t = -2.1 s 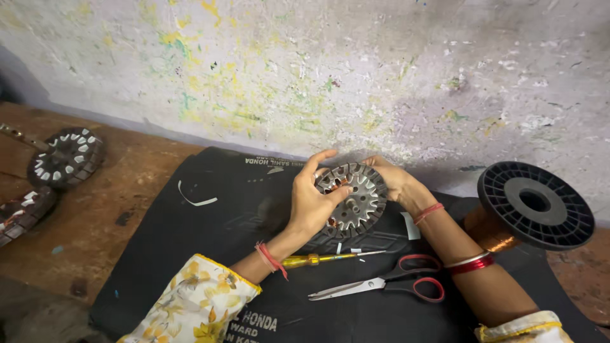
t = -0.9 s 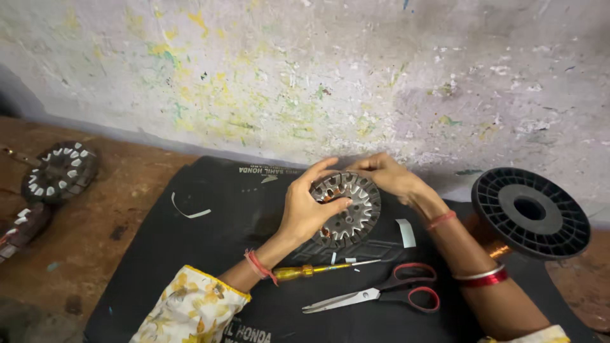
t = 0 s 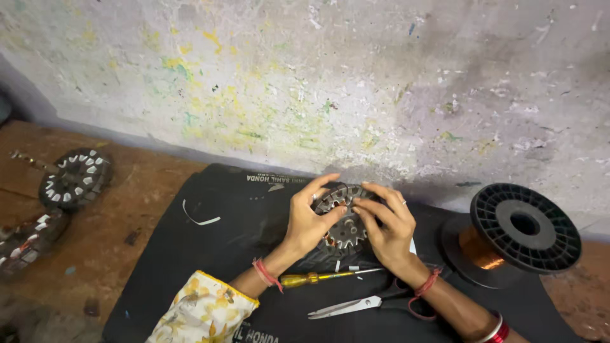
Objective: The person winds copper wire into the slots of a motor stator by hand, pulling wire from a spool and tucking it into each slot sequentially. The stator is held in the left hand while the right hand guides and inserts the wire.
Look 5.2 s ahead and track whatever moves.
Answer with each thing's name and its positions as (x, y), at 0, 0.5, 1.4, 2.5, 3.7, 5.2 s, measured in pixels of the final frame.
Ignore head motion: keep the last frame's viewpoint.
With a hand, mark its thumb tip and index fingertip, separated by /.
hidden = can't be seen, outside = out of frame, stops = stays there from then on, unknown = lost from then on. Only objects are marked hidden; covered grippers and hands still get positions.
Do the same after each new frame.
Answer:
round slotted motor stator with partial copper winding: (345, 219) (344, 220) (344, 216) (342, 222) (337, 227) (341, 233)
left hand: (344, 210)/(339, 176) (343, 211)/(339, 173) (340, 208)/(333, 180) (346, 204)/(341, 197) (338, 205)/(341, 193) (343, 214)/(345, 199)
right hand: (358, 210)/(359, 199) (357, 209)/(358, 202) (356, 208)/(363, 197) (355, 213)/(359, 204) (364, 208)/(363, 202) (374, 202)/(370, 196)

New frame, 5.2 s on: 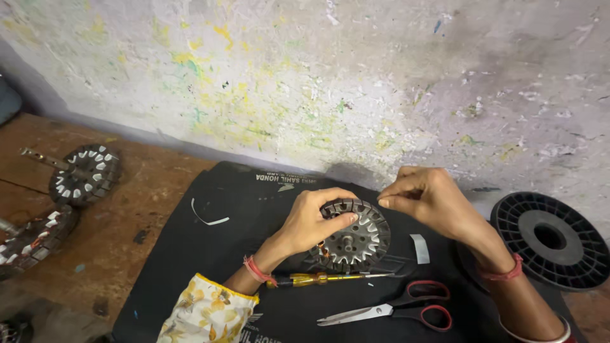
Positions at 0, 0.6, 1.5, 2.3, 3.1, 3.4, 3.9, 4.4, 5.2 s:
black spool of copper wire: (534, 248) (534, 248) (534, 248) (534, 248) (534, 248) (534, 248) (534, 248) (534, 248) (508, 245)
left hand: (353, 218)/(355, 202) (353, 217)/(351, 201) (355, 216)/(360, 194) (355, 217)/(358, 201) (351, 220)/(364, 206) (345, 225)/(356, 229) (342, 224)/(351, 228) stops
right hand: (386, 205)/(381, 198) (385, 221)/(377, 214) (394, 251)/(364, 228) (394, 257)/(368, 245) (390, 254)/(372, 256) (393, 240)/(377, 229) (437, 213)/(430, 203) (415, 202)/(410, 189) (438, 250)/(421, 199)

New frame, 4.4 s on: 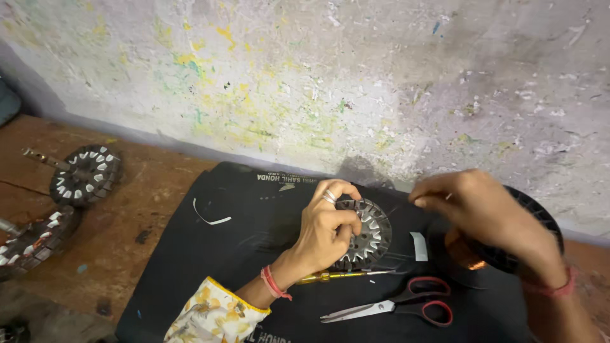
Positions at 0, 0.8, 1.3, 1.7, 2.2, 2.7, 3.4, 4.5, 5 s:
left hand: (345, 224)/(353, 229) (345, 225)/(353, 230) (347, 222)/(358, 226) (347, 229)/(354, 222) (353, 213)/(348, 215) (350, 206)/(336, 198) (357, 217)/(347, 176) (359, 220)/(359, 190) (358, 219)/(356, 186)
right hand: (417, 202)/(413, 190) (440, 250)/(423, 200) (389, 235)/(382, 225) (361, 200)/(356, 193) (355, 188)/(354, 184) (358, 191)/(354, 188) (364, 195)/(362, 192) (384, 202)/(386, 193) (386, 229)/(376, 220)

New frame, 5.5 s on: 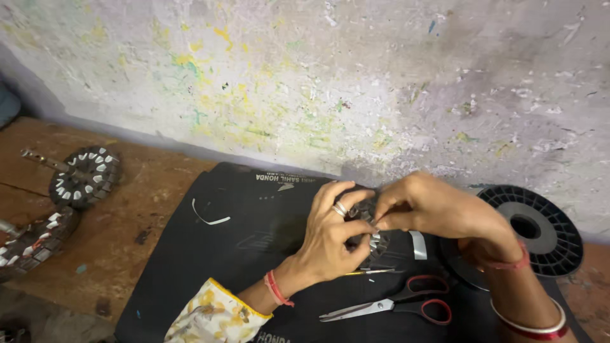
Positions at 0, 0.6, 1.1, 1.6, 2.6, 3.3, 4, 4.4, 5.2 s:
black spool of copper wire: (511, 241) (506, 235) (503, 208) (519, 228) (529, 229) stops
left hand: (367, 238)/(370, 230) (360, 238)/(357, 236) (359, 237)/(356, 234) (356, 238)/(354, 236) (351, 218)/(344, 222) (345, 191)/(356, 179) (343, 190)/(354, 185) (346, 193)/(354, 185) (357, 217)/(359, 183)
right hand: (380, 229)/(375, 220) (463, 214)/(508, 191) (469, 196)/(509, 151) (475, 220)/(486, 195) (359, 188)/(358, 185) (367, 191)/(364, 189) (385, 200)/(379, 195) (384, 210)/(377, 204) (382, 239)/(368, 231)

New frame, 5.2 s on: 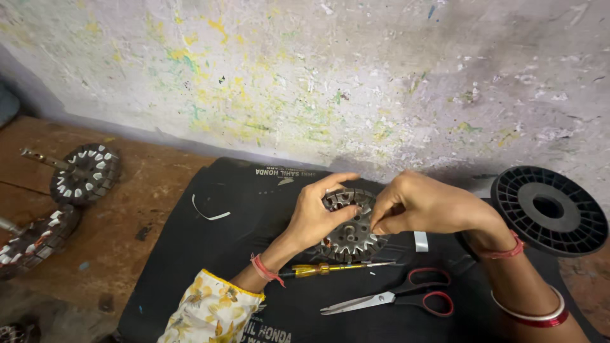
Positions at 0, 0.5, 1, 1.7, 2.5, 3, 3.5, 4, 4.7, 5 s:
black spool of copper wire: (532, 221) (532, 221) (532, 221) (532, 221) (532, 221) (528, 223) (535, 205) (550, 226) stops
left hand: (356, 212)/(358, 177) (355, 212)/(358, 173) (357, 214)/(355, 177) (357, 218)/(356, 176) (366, 221)/(360, 217) (356, 218)/(351, 218) (355, 216)/(351, 217) (355, 217)/(349, 217) (350, 213)/(345, 213) (350, 212)/(344, 214)
right hand: (382, 233)/(368, 226) (380, 234)/(369, 228) (383, 234)/(370, 227) (382, 229)/(373, 221) (456, 174)/(476, 156) (488, 184)/(541, 167) (512, 191)/(567, 156) (460, 225)/(457, 177) (370, 177)/(370, 173) (358, 180)/(357, 177)

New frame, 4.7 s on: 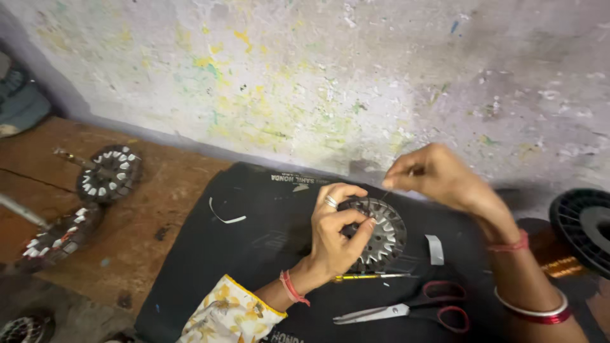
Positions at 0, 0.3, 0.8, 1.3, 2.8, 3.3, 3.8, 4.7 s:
left hand: (371, 222)/(366, 223) (371, 221)/(364, 224) (371, 215)/(362, 220) (369, 217)/(359, 177) (376, 222)/(368, 181) (374, 219)/(373, 188) (377, 217)/(369, 181) (378, 216)/(375, 192)
right hand: (390, 186)/(390, 182) (377, 189)/(376, 186) (370, 190)/(368, 188) (380, 202)/(376, 197) (396, 206)/(392, 197) (407, 204)/(397, 195) (405, 231)/(390, 223) (391, 253)/(377, 245)

